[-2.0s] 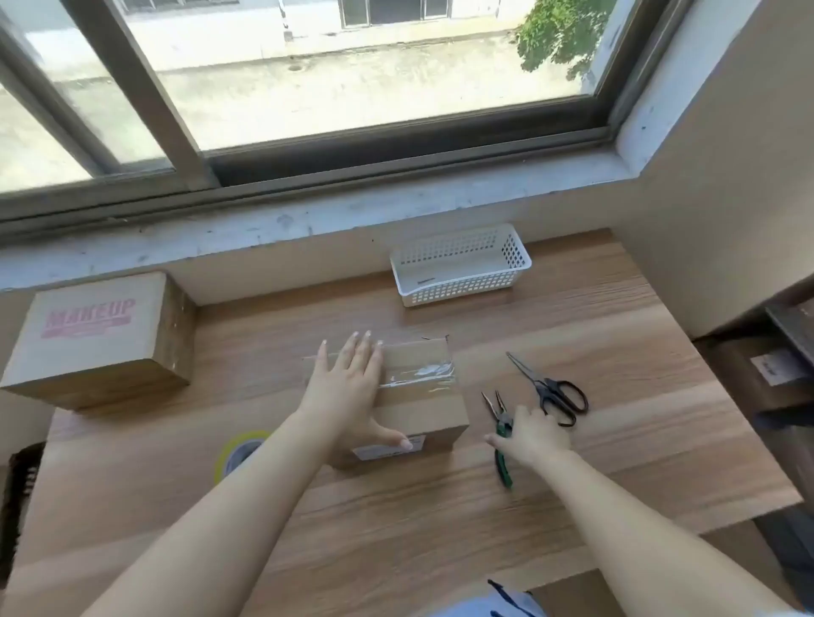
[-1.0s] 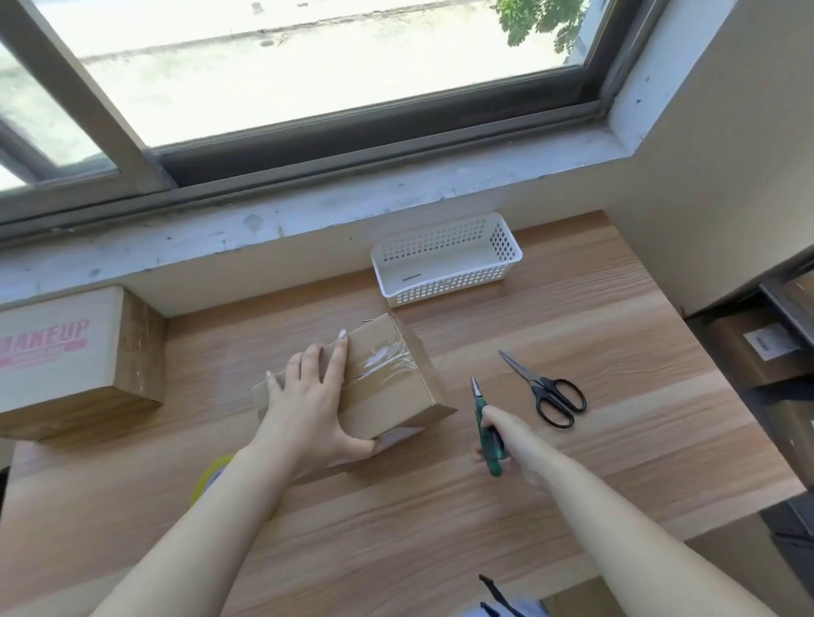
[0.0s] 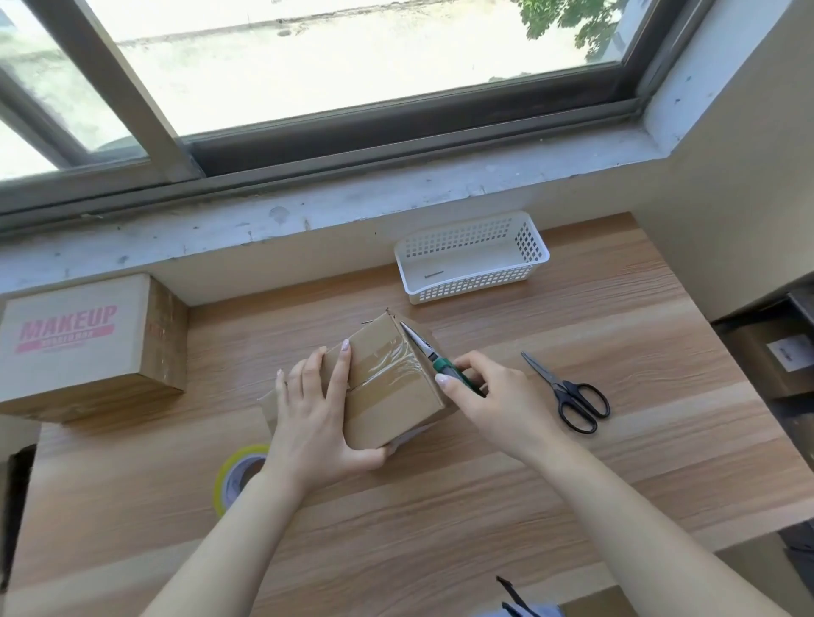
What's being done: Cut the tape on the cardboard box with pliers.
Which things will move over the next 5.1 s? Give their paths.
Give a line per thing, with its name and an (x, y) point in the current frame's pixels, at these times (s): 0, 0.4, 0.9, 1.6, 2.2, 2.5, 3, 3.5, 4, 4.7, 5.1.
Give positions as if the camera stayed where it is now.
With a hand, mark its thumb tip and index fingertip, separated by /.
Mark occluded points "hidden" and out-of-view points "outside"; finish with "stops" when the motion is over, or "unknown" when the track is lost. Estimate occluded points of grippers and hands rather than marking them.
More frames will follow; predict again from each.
taped brown cardboard box: (362, 393) (345, 404) (343, 405) (343, 402) (343, 402) (342, 402) (342, 403) (343, 402) (341, 408) (336, 421) (335, 422)
green-handled pliers: (440, 364) (465, 349) (463, 377) (464, 380) (469, 376) (464, 376) (463, 382) (468, 378) (472, 384) (462, 398) (460, 397)
small dark nail: hidden hidden hidden hidden (415, 381) (415, 381) (415, 381) (415, 381) (415, 381) (412, 392) (411, 399)
left hand: (390, 449)/(343, 348) (370, 468)/(355, 357) (324, 453)/(389, 365) (324, 450)/(388, 364) (325, 452)/(387, 365) (324, 452)/(386, 364) (325, 450)/(386, 365) (325, 451)/(387, 364) (325, 454)/(396, 367) (285, 496)/(378, 383) (282, 502)/(376, 385)
right hand: (440, 372)/(446, 376) (466, 359)/(469, 362) (468, 378)/(469, 382) (469, 379)/(471, 388) (475, 377)/(473, 379) (472, 378)/(471, 381) (473, 381)/(470, 387) (475, 389)/(476, 386) (503, 408)/(470, 387) (494, 420)/(462, 401) (495, 416)/(460, 400)

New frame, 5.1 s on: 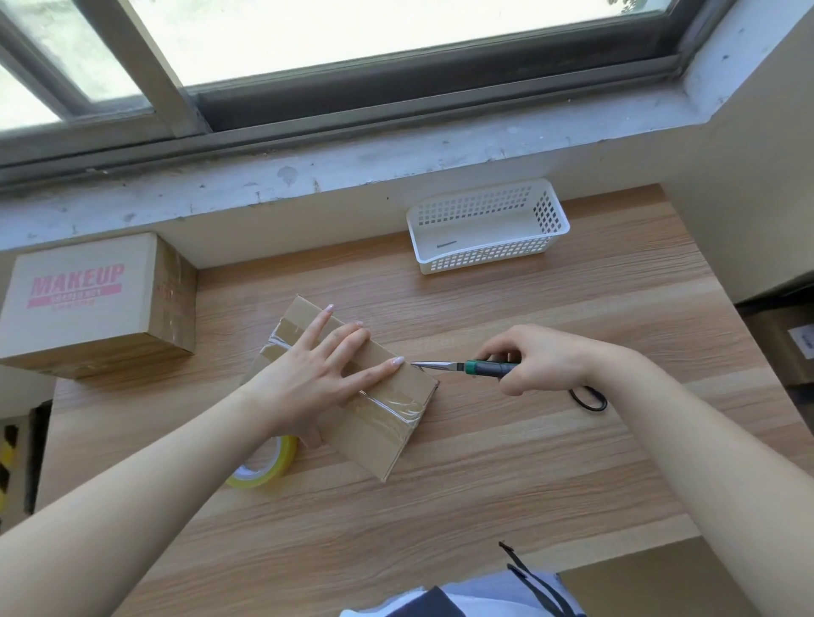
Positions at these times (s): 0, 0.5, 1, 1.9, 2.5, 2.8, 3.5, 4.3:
green-handled pliers: (471, 368) (474, 371) (470, 370) (473, 368) (455, 402) (450, 403) (440, 401) (443, 408)
small dark nail: (420, 368) hidden hidden (422, 349) (434, 343) (433, 342) (433, 342) (438, 350)
left hand: (289, 463)/(384, 353) (304, 449)/(399, 353) (314, 443)/(401, 346) (332, 428)/(400, 334) (349, 433)/(388, 322) (351, 436)/(386, 323) (356, 439)/(386, 325) (359, 441)/(388, 325)
right hand: (505, 389)/(470, 371) (509, 392)/(475, 383) (502, 396)/(469, 382) (499, 396)/(473, 380) (455, 445)/(437, 418) (441, 446)/(427, 417) (425, 434)/(422, 421) (427, 445)/(422, 430)

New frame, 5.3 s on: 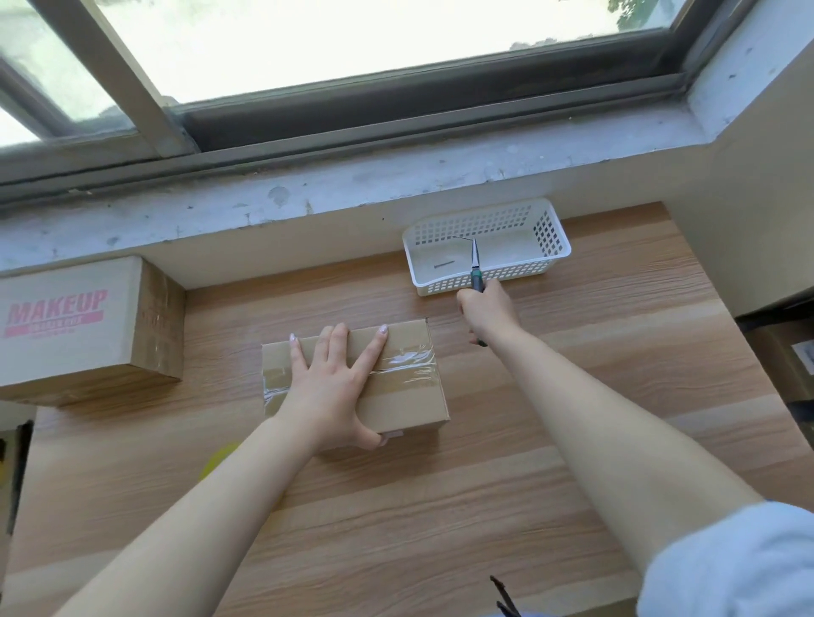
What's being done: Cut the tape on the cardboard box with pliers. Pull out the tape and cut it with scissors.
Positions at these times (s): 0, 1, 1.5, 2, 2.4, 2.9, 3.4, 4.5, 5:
green-handled pliers: (476, 275) (492, 399) (490, 409) (496, 413) (496, 421) stops
yellowish roll of tape: (226, 463) (226, 463) (226, 463) (226, 463) (239, 491) (237, 487) outside outside outside
small dark nail: (467, 238) (444, 270) stops
left hand: (391, 439)/(380, 320) (394, 435)/(378, 322) (400, 458)/(367, 338) (405, 445)/(362, 345) (245, 478)/(231, 454) (257, 495)/(248, 499) outside outside outside/(241, 607)
right hand: (463, 294)/(467, 294) (486, 421)/(511, 398) (481, 438)/(506, 409) (484, 433)/(510, 411) (471, 457)/(488, 465) (351, 556)/(363, 549) (205, 574)/(246, 491) (240, 526)/(236, 511) (243, 522)/(282, 502)

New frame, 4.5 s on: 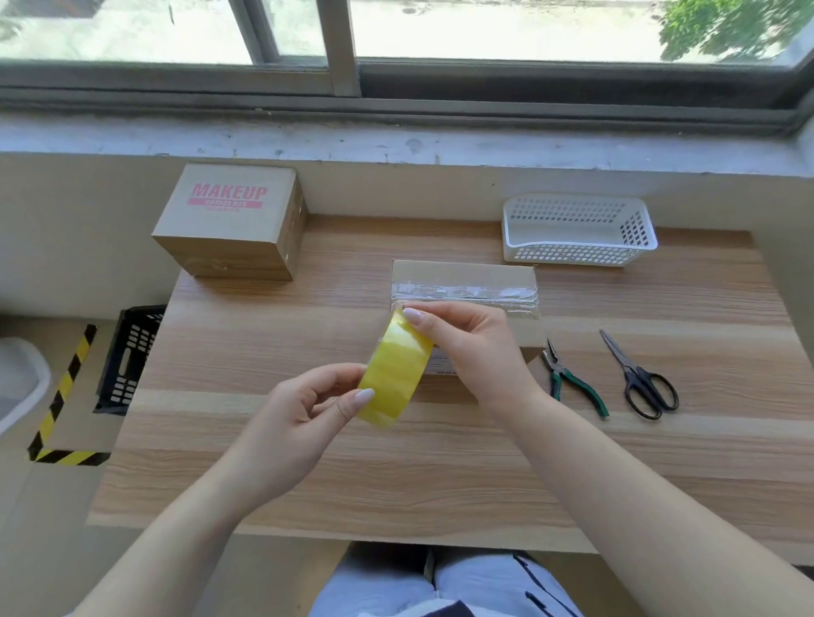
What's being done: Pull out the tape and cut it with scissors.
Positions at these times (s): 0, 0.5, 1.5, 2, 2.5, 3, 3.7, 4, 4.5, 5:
black-handled scissors: (637, 377) (637, 377) (637, 377) (637, 377) (637, 377) (637, 377) (637, 377) (640, 375) (636, 371) (607, 374)
yellowish roll of tape: (396, 368) (408, 367) (444, 434) (464, 400) (444, 377) (446, 395) (472, 453) (475, 445) (507, 407) (506, 405)
left hand: (368, 395)/(383, 377) (383, 379)/(398, 369) (384, 304)/(404, 323) (461, 328)/(479, 332) (474, 354)/(466, 322) (481, 378)/(460, 357) (481, 418)/(478, 426) (483, 413)/(482, 427) (498, 386)/(504, 394) (502, 389)/(498, 394)
right hand: (408, 316)/(402, 310) (417, 307)/(436, 313) (416, 310)/(432, 322) (437, 304)/(449, 311) (459, 317)/(460, 321) (450, 338)/(458, 350) (631, 346)/(625, 350) (673, 399)/(676, 399) (635, 389)/(655, 390) (637, 407)/(641, 404)

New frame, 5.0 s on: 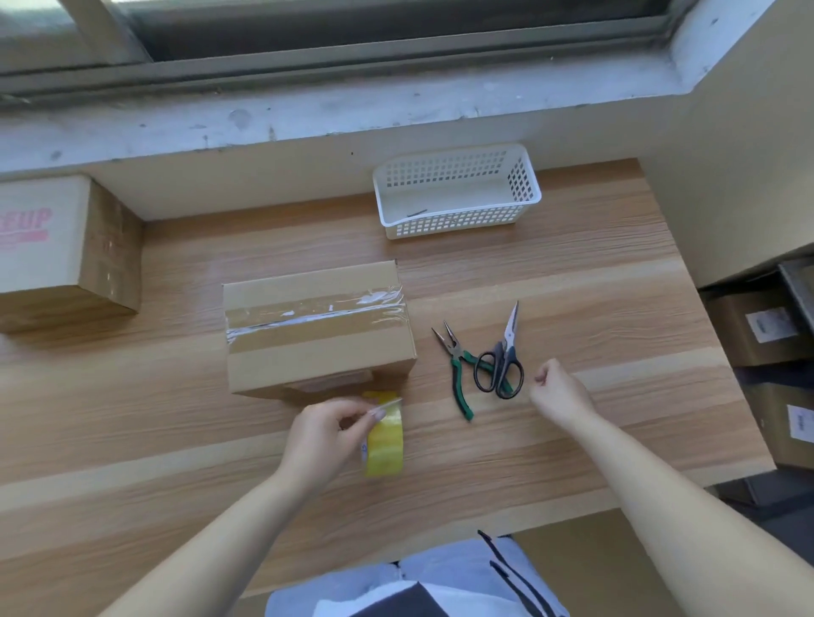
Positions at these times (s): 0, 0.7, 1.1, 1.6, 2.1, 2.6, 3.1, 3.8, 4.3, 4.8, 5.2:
black-handled scissors: (504, 352) (514, 339) (511, 382) (466, 441) (454, 439) (443, 444) (444, 447) (437, 451) (494, 435) (540, 441) (526, 428)
yellowish roll of tape: (382, 435) (377, 439) (380, 445) (373, 461) (372, 464) stops
left hand: (380, 411)/(379, 416) (374, 410)/(373, 415) (379, 408)/(376, 404) (386, 424)/(388, 425) (379, 425)/(386, 423) (376, 426)/(384, 428) (378, 423)/(383, 432) (378, 422)/(385, 430) (376, 420)/(382, 435) (381, 436)/(383, 416) (379, 443)/(383, 421)
right hand: (534, 383)/(539, 378) (498, 352)/(510, 365) (508, 416)/(516, 402) (453, 482)/(492, 445) (450, 474)/(480, 435) (437, 475)/(471, 439) (437, 473)/(478, 445) (427, 474)/(467, 448) (479, 454)/(509, 442) (532, 460)/(565, 458) (519, 428)/(530, 444)

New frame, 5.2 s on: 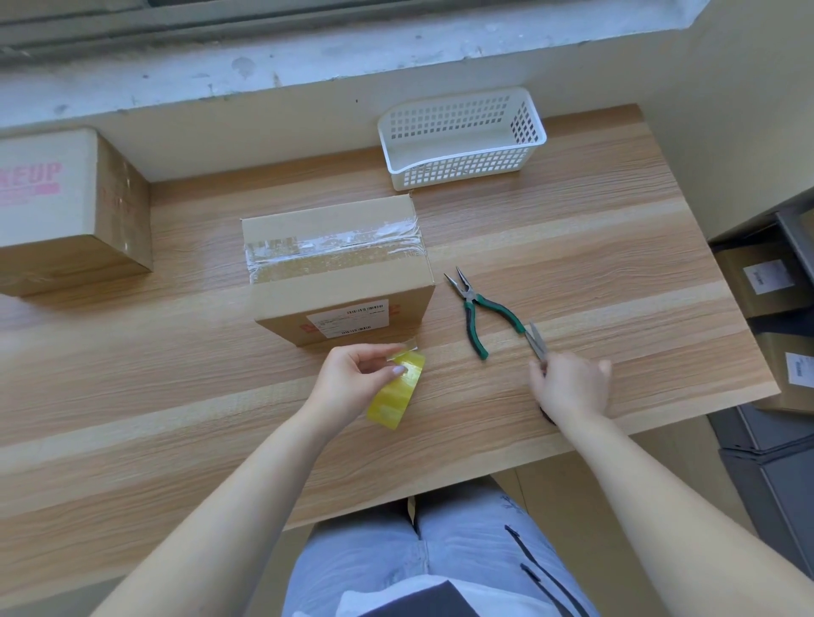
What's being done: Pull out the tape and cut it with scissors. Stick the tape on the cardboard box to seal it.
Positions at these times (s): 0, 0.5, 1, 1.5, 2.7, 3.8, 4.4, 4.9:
taped brown cardboard box: (338, 268) (338, 268) (338, 268) (338, 268) (338, 268) (338, 268) (340, 258) (339, 251)
yellowish roll of tape: (396, 389) (392, 394) (393, 392) (386, 394) (390, 402) (414, 383) stops
small strip of clear tape: (408, 349) (400, 353) (404, 345) (422, 340) (449, 278) (437, 224) (416, 199) (412, 161)
left hand: (403, 368)/(406, 346) (399, 376)/(407, 355) (397, 378)/(405, 342) (387, 385)/(377, 322) (427, 346)/(377, 349) (413, 377)/(386, 358) (404, 246)/(369, 184) (411, 242)/(362, 198)
right hand: (535, 356)/(545, 373) (398, 356)/(401, 345) (403, 344)/(403, 327) (431, 331)/(439, 316) (448, 247)/(451, 255) (458, 204)/(450, 200) (424, 193)/(428, 177) (437, 159)/(434, 152)

